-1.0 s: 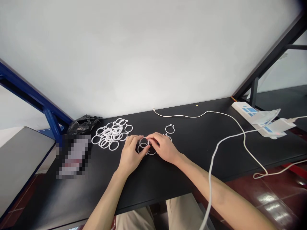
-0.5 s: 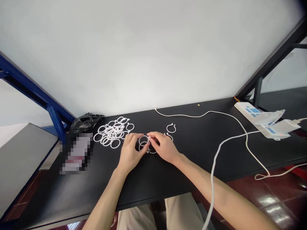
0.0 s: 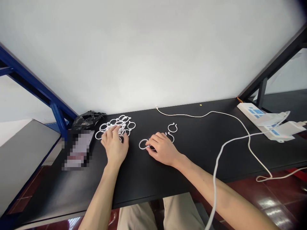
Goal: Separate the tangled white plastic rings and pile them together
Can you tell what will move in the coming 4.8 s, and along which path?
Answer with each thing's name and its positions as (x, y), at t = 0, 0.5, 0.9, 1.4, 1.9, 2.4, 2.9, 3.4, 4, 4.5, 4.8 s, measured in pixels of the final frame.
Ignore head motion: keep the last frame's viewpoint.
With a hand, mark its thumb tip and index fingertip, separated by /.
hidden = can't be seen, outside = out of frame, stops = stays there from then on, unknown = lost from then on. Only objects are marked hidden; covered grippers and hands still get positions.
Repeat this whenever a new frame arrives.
white plastic ring: (143, 144) (146, 138) (146, 139) (142, 136) hidden hidden hidden hidden hidden hidden hidden
white plastic ring: (153, 146) (153, 146) (153, 146) (153, 146) (153, 144) (152, 140) (146, 139) (146, 139) hidden hidden hidden
white plastic ring: (173, 128) (173, 128) (173, 128) (173, 128) (173, 128) (173, 128) (173, 128) (173, 128) (173, 128) (171, 129) (166, 128)
left hand: (125, 133)/(121, 126) (146, 143)/(146, 132) (147, 144)/(146, 135) (143, 139)/(141, 132) (127, 130)/(126, 124) (146, 139)/(148, 135) (143, 136)/(148, 131) (148, 138)/(150, 131) (129, 126)/(124, 119) (117, 119)/(115, 117) (147, 135)/(148, 129)
right hand: (148, 146)/(147, 146) (153, 137)/(148, 136) (154, 138)/(149, 136) (153, 137)/(150, 132) (153, 140)/(152, 140) (156, 136)/(151, 133) (153, 138)/(148, 131) (153, 138)/(148, 136) (167, 126)/(166, 123) (172, 124)/(171, 126) (168, 122)/(167, 122)

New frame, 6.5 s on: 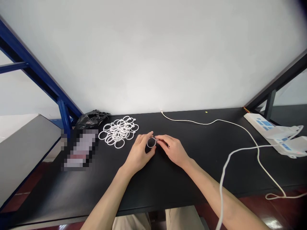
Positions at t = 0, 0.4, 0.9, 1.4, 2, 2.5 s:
white plastic ring: (152, 142) (109, 133) hidden hidden hidden hidden
white plastic ring: (175, 145) (175, 145) (173, 142) (160, 145) (154, 145) (153, 144)
left hand: (153, 145)/(154, 132) (112, 131)/(106, 126) (118, 130)/(115, 125) (159, 150)/(159, 138) (150, 137)/(152, 148) (149, 136)/(153, 140)
right hand: (159, 141)/(155, 138) (171, 134)/(170, 133) (169, 142)/(169, 142) (161, 141)/(155, 139) (158, 144)/(154, 141) (160, 144)/(153, 141)

